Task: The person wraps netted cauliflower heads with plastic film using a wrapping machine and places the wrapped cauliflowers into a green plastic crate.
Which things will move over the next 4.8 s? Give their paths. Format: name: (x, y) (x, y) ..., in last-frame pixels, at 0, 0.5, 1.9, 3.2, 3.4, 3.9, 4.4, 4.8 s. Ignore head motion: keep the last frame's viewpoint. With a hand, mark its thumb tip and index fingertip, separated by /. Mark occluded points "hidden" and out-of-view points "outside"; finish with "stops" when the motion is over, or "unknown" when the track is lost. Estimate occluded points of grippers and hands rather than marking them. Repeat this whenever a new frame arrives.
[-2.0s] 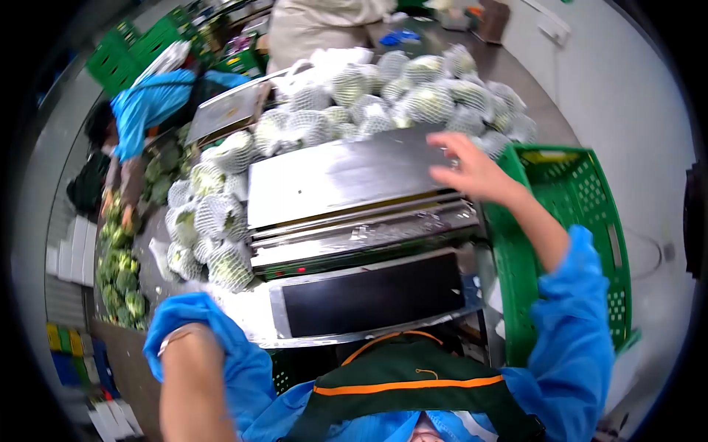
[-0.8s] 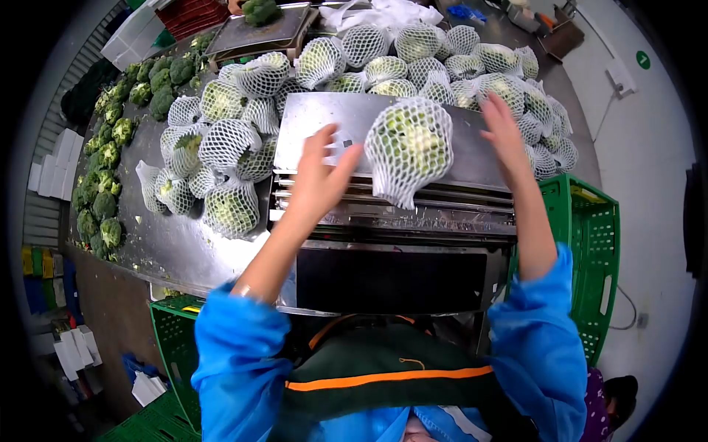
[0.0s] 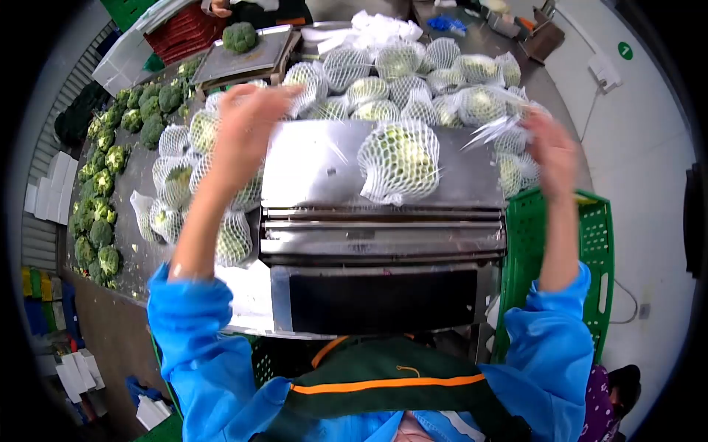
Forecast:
netted cauliflower head: (399, 158) (415, 231) (475, 341) (574, 228) stops
netted cauliflower head: (419, 112) (419, 112) (419, 112) (424, 125) (413, 163) (418, 160) (415, 157) (410, 330)
clear plastic film: (393, 124) (411, 216) (396, 238) (396, 238) (396, 238) (401, 250) (407, 178) (390, 286)
left hand: (271, 121)/(286, 110) (377, 242)/(381, 186) (435, 332)/(440, 292) (400, 163)/(430, 153) (373, 211)/(399, 197) (303, 255)/(300, 268) (381, 159)/(398, 109) (355, 351)/(366, 317)
right hand: (539, 139)/(526, 125) (445, 269)/(441, 204) (533, 358)/(505, 312) (558, 211)/(561, 188) (474, 200)/(479, 181) (500, 258)/(503, 266) (436, 177)/(439, 131) (454, 345)/(437, 320)

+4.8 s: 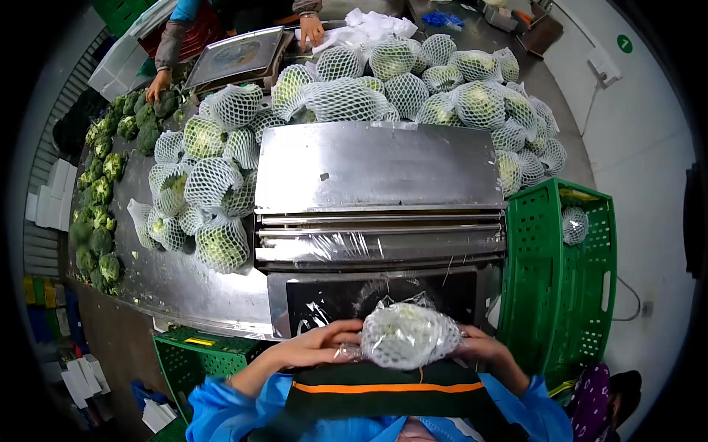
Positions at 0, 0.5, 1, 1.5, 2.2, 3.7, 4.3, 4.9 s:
netted cauliflower head: (407, 335) (385, 346) (389, 366) (580, 231) (565, 226) stops
netted cauliflower head: (345, 102) (345, 102) (345, 102) (323, 101) (370, 96) (401, 190) (397, 317) (383, 365)
clear plastic film: (387, 290) (389, 241) (389, 241) (389, 241) (389, 241) (399, 175) (383, 241) (383, 241)
left hand: (350, 360)/(361, 323) (293, 309)/(297, 322) (388, 338)/(392, 333) (387, 117)/(386, 72) (402, 143)/(349, 103) (368, 227)/(363, 147) (319, 302)/(328, 303) (372, 337)/(382, 340)
right hand: (452, 350)/(435, 325) (473, 322)/(462, 335) (451, 369)/(416, 342) (597, 246)/(582, 237) (520, 151)/(491, 137) (439, 169)/(418, 162) (470, 323)/(458, 327) (402, 359)/(386, 348)

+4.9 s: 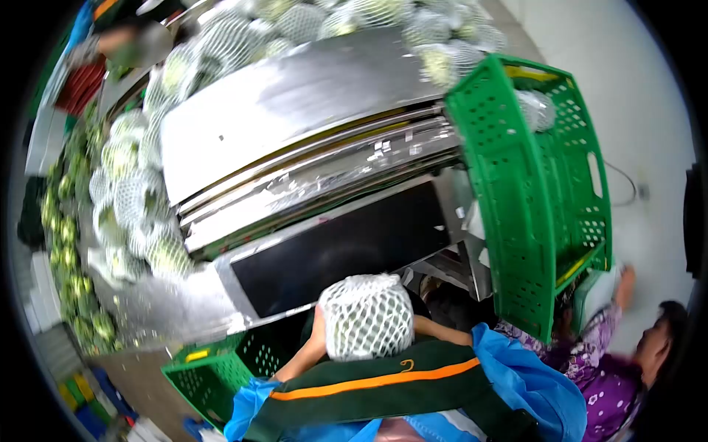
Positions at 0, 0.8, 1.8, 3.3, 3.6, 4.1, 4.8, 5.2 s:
netted cauliflower head: (367, 317) (498, 99) hidden hidden hidden hidden hidden (493, 106)
netted cauliflower head: (230, 42) hidden (283, 101) (367, 276) (347, 273) (343, 267) (440, 272) (563, 157)
netted cauliflower head: hidden hidden hidden (83, 40) (83, 40) (83, 40) (83, 40) (250, 45)
clear plastic film: (326, 177) (326, 177) (326, 177) (337, 222) (334, 224) (321, 175) stops
left hand: (341, 291)/(354, 290) (251, 60)/(249, 23) (245, 120)/(242, 133) (303, 316)/(300, 271) (269, 296)/(278, 294) (233, 284)/(250, 288) (419, 240)/(428, 216) (267, 50)/(243, 16)
right hand: (374, 309)/(355, 299) (504, 105)/(498, 114) (422, 153)/(419, 101) (418, 290)/(393, 255) (453, 247)/(443, 249) (443, 227)/(430, 240) (491, 274)/(464, 238) (586, 160)/(568, 156)

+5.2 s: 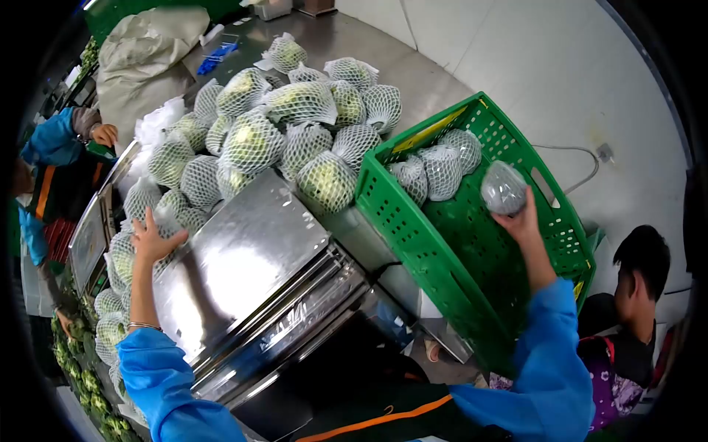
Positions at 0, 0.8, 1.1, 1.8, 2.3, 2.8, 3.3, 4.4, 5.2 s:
netted cauliflower head: (503, 189) (488, 182) stops
netted cauliflower head: (164, 229) (170, 339) (158, 365) (181, 336) (181, 336) (179, 332) (292, 415) (327, 441) (475, 216)
netted cauliflower head: (253, 141) (253, 141) (253, 141) (253, 141) (253, 141) (253, 141) (253, 141) (253, 141) (259, 128)
clear plastic film: (282, 320) (282, 320) (282, 320) (271, 326) (272, 344) (214, 284) (273, 360) (252, 357) (252, 357)
left hand: (177, 235)/(144, 206) (223, 346)/(179, 343) (198, 381)/(152, 354) (202, 400)/(204, 404) (198, 416)/(204, 420) (164, 350)/(146, 321) outside/(250, 410) (301, 430)/(304, 416) (276, 154)/(244, 114)
right hand: (527, 186)/(507, 187) (189, 346)/(159, 308) (196, 352)/(174, 325) (299, 327)/(309, 324) (318, 347)/(324, 346) (207, 282)/(188, 259) (330, 407)/(314, 377) (339, 439)/(330, 410) (483, 214)/(491, 212)

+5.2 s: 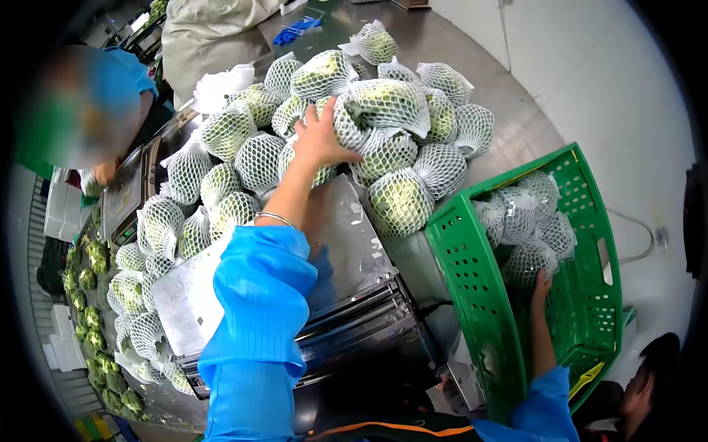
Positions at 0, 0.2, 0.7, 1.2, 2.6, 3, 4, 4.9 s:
netted cauliflower head: (341, 124) (302, 123) (195, 353) (183, 367) (298, 431) (345, 440) (504, 261) hidden
netted cauliflower head: hidden hidden (51, 248) (51, 248) (51, 248) (82, 229) (181, 185) (209, 333)
clear plastic film: (277, 365) (277, 365) (277, 365) (271, 388) (301, 321) (301, 321) hidden (302, 319)
left hand: (354, 159)/(325, 102) (308, 146)/(284, 107) (212, 375)/(196, 358) (182, 420)/(191, 421) (226, 423)/(235, 430) (322, 439)/(326, 436) (217, 196)/(173, 177) (224, 383)/(213, 384)
right hand: (540, 270)/(546, 267) (539, 268)/(548, 265) (373, 357)/(376, 331) (358, 418)/(365, 415) (390, 418)/(380, 427) (337, 437)/(333, 427) (507, 265)/(518, 256) (329, 351)/(349, 343)

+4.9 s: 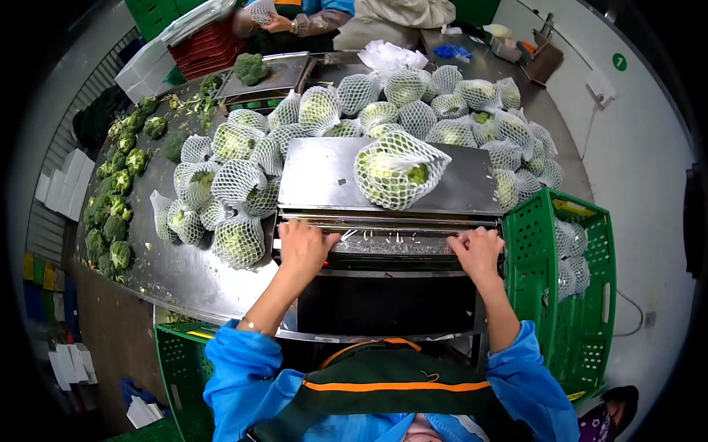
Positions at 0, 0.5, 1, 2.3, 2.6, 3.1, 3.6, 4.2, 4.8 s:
netted cauliflower head: (398, 170) (398, 170) (421, 247) (383, 355) (396, 364) (582, 328) (573, 310) stops
netted cauliflower head: (501, 156) (501, 156) (501, 156) (501, 156) (501, 156) (501, 156) (501, 153) (417, 168) (394, 158)
clear plastic film: (393, 240) (403, 154) (421, 249) (393, 252) stops
left hand: (335, 237)/(315, 238) (310, 120)/(320, 115) (371, 273)/(381, 221) (338, 346)/(340, 345) (387, 340)/(390, 340) (479, 157)/(480, 138) (500, 150)/(491, 134) (392, 168)/(387, 177) (287, 226)/(290, 238)
right hand: (453, 239)/(465, 241) (491, 128)/(486, 125) (436, 270)/(432, 239) (426, 353)/(417, 353) (424, 344)/(403, 332) (587, 346)/(579, 333) (571, 335)/(565, 341) (447, 216)/(461, 178) (501, 253)/(502, 255)

